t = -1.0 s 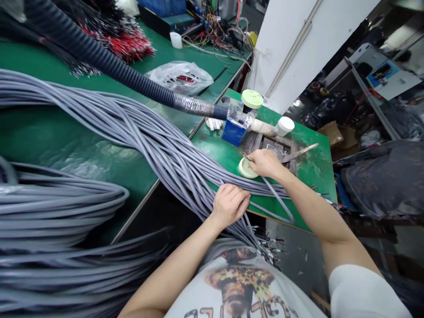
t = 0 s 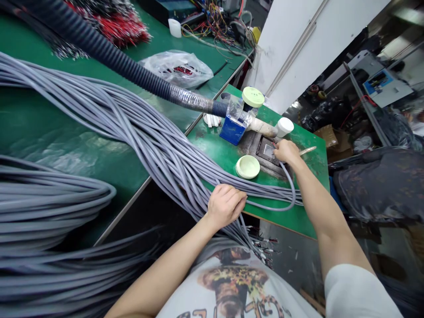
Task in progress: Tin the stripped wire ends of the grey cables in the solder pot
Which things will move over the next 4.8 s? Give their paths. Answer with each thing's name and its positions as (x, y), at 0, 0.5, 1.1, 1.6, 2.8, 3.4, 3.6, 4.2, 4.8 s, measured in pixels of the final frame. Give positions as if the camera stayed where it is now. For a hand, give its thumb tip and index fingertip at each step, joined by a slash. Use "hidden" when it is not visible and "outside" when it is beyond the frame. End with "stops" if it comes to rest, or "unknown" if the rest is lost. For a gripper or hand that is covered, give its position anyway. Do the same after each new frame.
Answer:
grey cable with stripped ends: (292, 187) (299, 194) (277, 244) (268, 247) (253, 256) (262, 245) (305, 220) (298, 182) (311, 173)
left hand: (244, 199)/(247, 196) (243, 199)/(247, 196) (252, 201)/(251, 198) (255, 204)/(252, 197) (250, 227)/(247, 222) (241, 200)/(243, 202) (249, 197)/(250, 190) (244, 206)/(247, 202) (243, 206)/(247, 203)
right hand: (276, 151)/(277, 150) (275, 150)/(280, 158) (252, 198)/(258, 214) (256, 218)/(257, 190) (247, 206)/(251, 217) (250, 223)/(239, 221) (273, 194)/(266, 184) (268, 159)/(264, 156) (292, 150)/(287, 147)

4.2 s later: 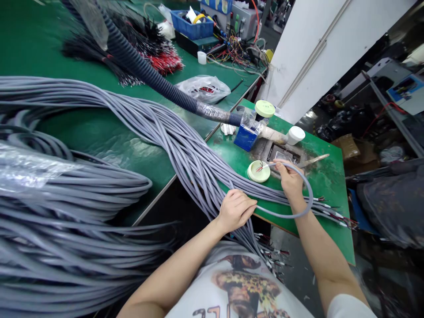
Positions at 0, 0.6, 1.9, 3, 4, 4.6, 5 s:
grey cable with stripped ends: (308, 186) (321, 177) (304, 252) (303, 290) (326, 282) (325, 237) (341, 245)
left hand: (254, 207)/(257, 203) (254, 207)/(258, 204) (260, 208)/(267, 207) (285, 231)/(279, 243) (281, 219)/(282, 212) (284, 222)/(280, 222) (286, 215)/(289, 203)
right hand: (278, 163)/(274, 161) (301, 155)/(297, 153) (275, 230)/(275, 223) (276, 260)/(268, 259) (327, 267)/(328, 257) (311, 235)/(301, 222) (336, 252)/(326, 247)

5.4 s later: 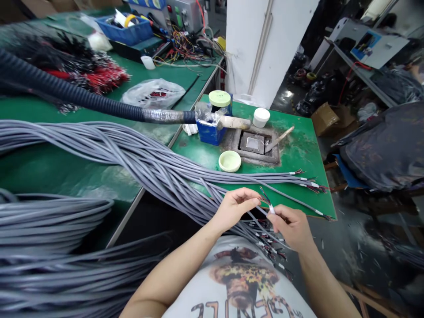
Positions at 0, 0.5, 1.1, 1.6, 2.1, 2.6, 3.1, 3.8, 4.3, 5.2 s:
grey cable with stripped ends: (278, 219) (268, 216) (268, 217) (267, 223) (268, 222) (273, 218) (276, 209) (256, 202) (253, 197) (261, 186)
left hand: (260, 201)/(260, 200) (258, 205)/(255, 193) (253, 210)/(255, 208) (252, 225)/(261, 223) (252, 219)/(254, 219) (255, 204)/(252, 205) (264, 206)/(261, 203) (238, 182)/(239, 188) (230, 173)/(232, 176) (236, 189)/(241, 185)
right hand: (268, 215)/(270, 225) (259, 212)/(262, 220) (261, 217)/(262, 229) (261, 222)/(265, 234) (260, 228)/(261, 231) (261, 216)/(256, 199) (265, 205)/(265, 207) (238, 178)/(247, 184) (231, 168)/(241, 174) (231, 156)/(237, 160)

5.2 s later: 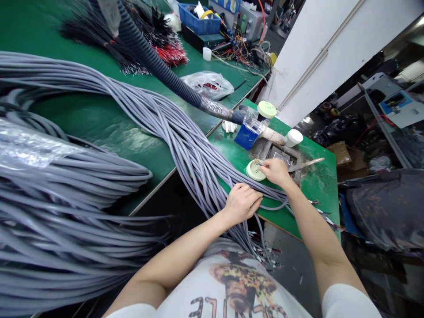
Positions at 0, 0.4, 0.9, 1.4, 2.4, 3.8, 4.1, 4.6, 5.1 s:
grey cable with stripped ends: (281, 206) (290, 197) (293, 190) (292, 191) (288, 196) (294, 191) (294, 201) (287, 220) (283, 216)
left hand: (261, 201)/(265, 198) (259, 201)/(264, 198) (259, 199)/(265, 194) (259, 198)/(264, 194) (259, 199)/(264, 195) (259, 199)/(264, 195) (262, 198)/(265, 195) (269, 185)/(270, 185) (273, 195)/(275, 201)
right hand: (259, 167)/(263, 172) (275, 160)/(278, 167) (285, 157)/(287, 160) (284, 157)/(286, 159) (265, 165)/(267, 168) (284, 159)/(286, 161) (283, 165)/(290, 175) (274, 187)/(272, 194) (271, 213)/(267, 214)

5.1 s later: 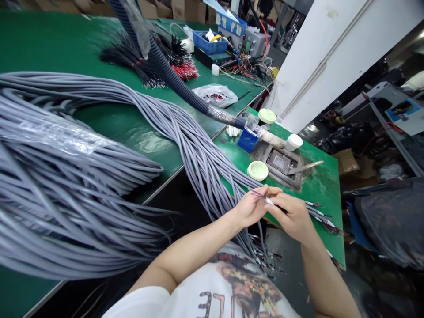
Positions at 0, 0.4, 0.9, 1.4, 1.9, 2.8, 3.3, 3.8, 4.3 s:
grey cable with stripped ends: (278, 208) (280, 206) (282, 222) (277, 227) (279, 228) (276, 226) (307, 189) (299, 177) (298, 182)
left hand: (269, 189)/(272, 195) (272, 196)/(277, 201) (278, 206)/(279, 215) (272, 206)/(272, 200) (275, 209)/(277, 203) (267, 189)/(268, 191) (259, 188)/(261, 180) (249, 181)/(252, 178) (257, 175)/(256, 174)
right hand: (268, 205)/(264, 207) (272, 208)/(269, 199) (272, 190)/(272, 195) (277, 192)/(276, 188) (271, 191)/(267, 195) (265, 209)/(258, 203) (289, 172)/(282, 168) (276, 159)/(272, 157) (274, 165)/(268, 163)

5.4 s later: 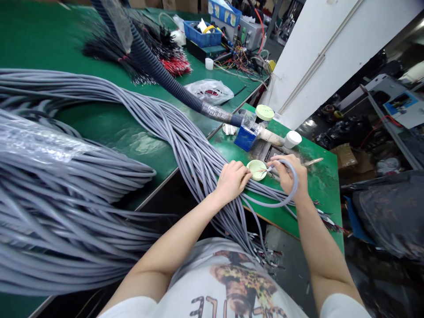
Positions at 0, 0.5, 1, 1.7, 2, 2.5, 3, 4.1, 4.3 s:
grey cable with stripped ends: (295, 181) (289, 173) (284, 175) (297, 169) (300, 163) (296, 159) (292, 160) (268, 245) (270, 244)
left hand: (252, 175)/(249, 176) (247, 175)/(246, 176) (247, 176)/(246, 176) (247, 176)/(246, 176) (247, 176)/(246, 176) (247, 177)/(246, 176) (247, 177)/(247, 176) (269, 214)/(269, 229) (271, 214)/(271, 227)
right hand: (274, 162)/(270, 162) (268, 155)/(264, 156) (262, 158)/(259, 159) (280, 152)/(276, 154) (289, 149)/(285, 149) (289, 146)/(285, 148) (286, 148)/(284, 150) (273, 245)/(258, 241) (276, 234)/(272, 226)

